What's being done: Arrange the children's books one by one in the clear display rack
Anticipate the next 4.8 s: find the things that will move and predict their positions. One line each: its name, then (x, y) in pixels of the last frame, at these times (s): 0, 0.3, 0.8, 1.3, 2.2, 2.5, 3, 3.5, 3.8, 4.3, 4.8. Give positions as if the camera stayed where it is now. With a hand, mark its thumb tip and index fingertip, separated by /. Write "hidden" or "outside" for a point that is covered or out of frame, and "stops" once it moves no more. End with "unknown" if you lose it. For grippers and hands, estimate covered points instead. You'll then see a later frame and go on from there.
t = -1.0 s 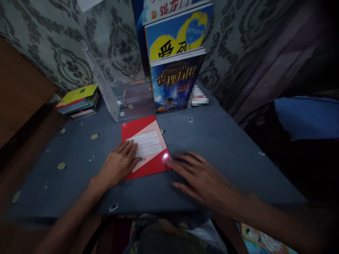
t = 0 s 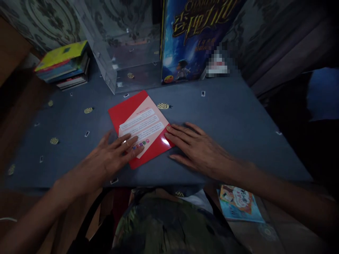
red children's picture book: (141, 126) (141, 126) (141, 126) (141, 126) (141, 126) (141, 126) (144, 127) (165, 170) (172, 185) (170, 105) (150, 128)
left hand: (120, 158)/(143, 148) (123, 157)/(145, 148) (133, 161)/(144, 147) (148, 163)/(160, 151) (135, 112)/(139, 102) (115, 122)/(114, 114) (114, 124)/(115, 114) (128, 190)/(134, 155) (144, 194)/(150, 175) (115, 113)/(125, 109) (130, 116)/(130, 114)
right hand: (169, 153)/(162, 136) (167, 155)/(161, 138) (147, 187)/(141, 166) (178, 166)/(168, 149) (180, 164)/(170, 152) (151, 148)/(142, 143) (135, 112)/(132, 101) (160, 148)/(155, 131) (166, 161)/(161, 140) (197, 136)/(179, 129) (167, 135)/(172, 135)

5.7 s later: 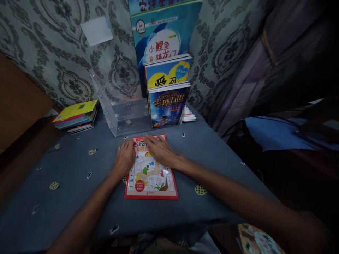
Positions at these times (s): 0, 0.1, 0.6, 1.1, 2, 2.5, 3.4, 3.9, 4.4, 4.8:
red children's picture book: (150, 164) (150, 164) (143, 173) (140, 172) (140, 172) (143, 173) (148, 159) stops
left hand: (133, 148)/(137, 142) (134, 148)/(137, 142) (145, 149)/(147, 148) (165, 160)/(161, 159) (166, 159)/(163, 159) (145, 154)/(146, 148) (155, 162)/(157, 155) (167, 186)/(167, 175) (168, 182)/(169, 179) (169, 183)/(170, 179)
right hand: (149, 147)/(143, 142) (156, 145)/(150, 140) (170, 143)/(163, 142) (175, 140)/(169, 139) (174, 144)/(166, 144) (166, 154)/(164, 153) (157, 141)/(154, 134) (162, 152)/(156, 145) (178, 172)/(166, 164) (179, 174)/(166, 168)

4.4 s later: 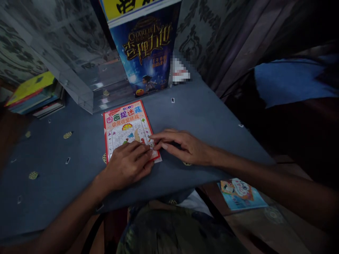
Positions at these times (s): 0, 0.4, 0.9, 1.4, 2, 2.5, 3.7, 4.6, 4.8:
left hand: (151, 158)/(153, 154) (152, 159)/(153, 154) (154, 180)/(153, 163) (118, 192)/(121, 174) (115, 182)/(122, 177) (119, 157)/(120, 147) (99, 126)/(100, 118) (105, 123)/(105, 118) (104, 123)/(103, 118)
right hand: (161, 146)/(147, 139) (162, 149)/(147, 144) (171, 169)/(151, 161) (170, 171)/(150, 165) (145, 130)/(138, 124) (135, 114)/(135, 101) (142, 153)/(141, 128) (133, 118)/(132, 104) (134, 116)/(132, 104)

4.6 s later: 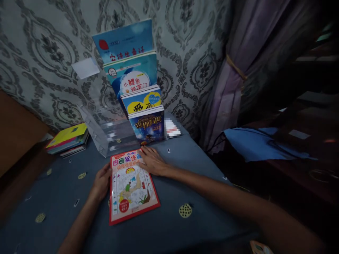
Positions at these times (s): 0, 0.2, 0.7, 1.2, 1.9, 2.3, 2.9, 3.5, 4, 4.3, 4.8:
left hand: (116, 168)/(115, 162) (114, 167)/(113, 162) (116, 168)/(121, 163) (134, 159)/(140, 152) (135, 158)/(142, 151) (137, 160)/(144, 155) (139, 172)/(150, 167) (140, 173)/(151, 167) (142, 174)/(153, 168) (142, 175)/(152, 170) (141, 182)/(154, 175)
right hand: (137, 164)/(138, 152) (138, 163)/(138, 152) (145, 156)/(138, 147) (146, 155)/(139, 144) (147, 154)/(139, 144) (147, 154)/(139, 146) (146, 155)/(139, 149) stops

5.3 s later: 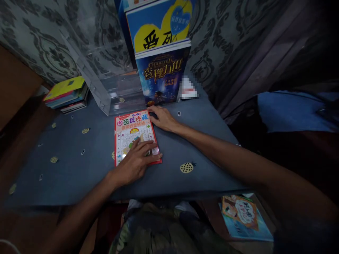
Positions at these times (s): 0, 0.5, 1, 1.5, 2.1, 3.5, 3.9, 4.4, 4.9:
red children's picture book: (136, 138) (136, 138) (136, 138) (136, 138) (133, 140) (122, 113) (124, 110) (123, 111) (108, 102)
left hand: (147, 159)/(163, 157) (145, 164)/(160, 157) (119, 128)/(121, 120) (122, 164)/(117, 135) (119, 148)/(118, 134) (100, 116)/(105, 108) (104, 116)/(108, 108) (106, 116)/(109, 108) (94, 104)/(94, 98)
right hand: (149, 117)/(145, 111) (148, 119)/(143, 112) (146, 120)/(143, 113) (144, 130)/(143, 115) (148, 158)/(146, 134) (142, 114)/(142, 104) (143, 113)/(142, 107) (142, 113)/(140, 106) (127, 101)/(126, 93)

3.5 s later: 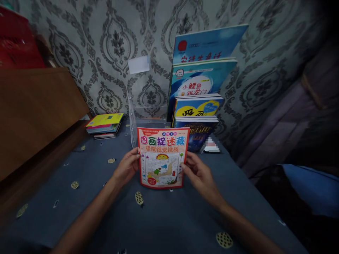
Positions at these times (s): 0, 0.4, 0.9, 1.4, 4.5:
red children's picture book: (162, 159) (162, 156) (161, 156) (151, 146) (149, 78)
left hand: (143, 156)/(146, 150) (144, 156)/(148, 149) (145, 156)/(148, 149) (138, 144)/(138, 139) (138, 82)/(137, 76)
right hand: (180, 164)/(178, 153) (178, 162)/(176, 155) (177, 161)/(174, 154) (167, 149)/(164, 141) (188, 31)/(178, 23)

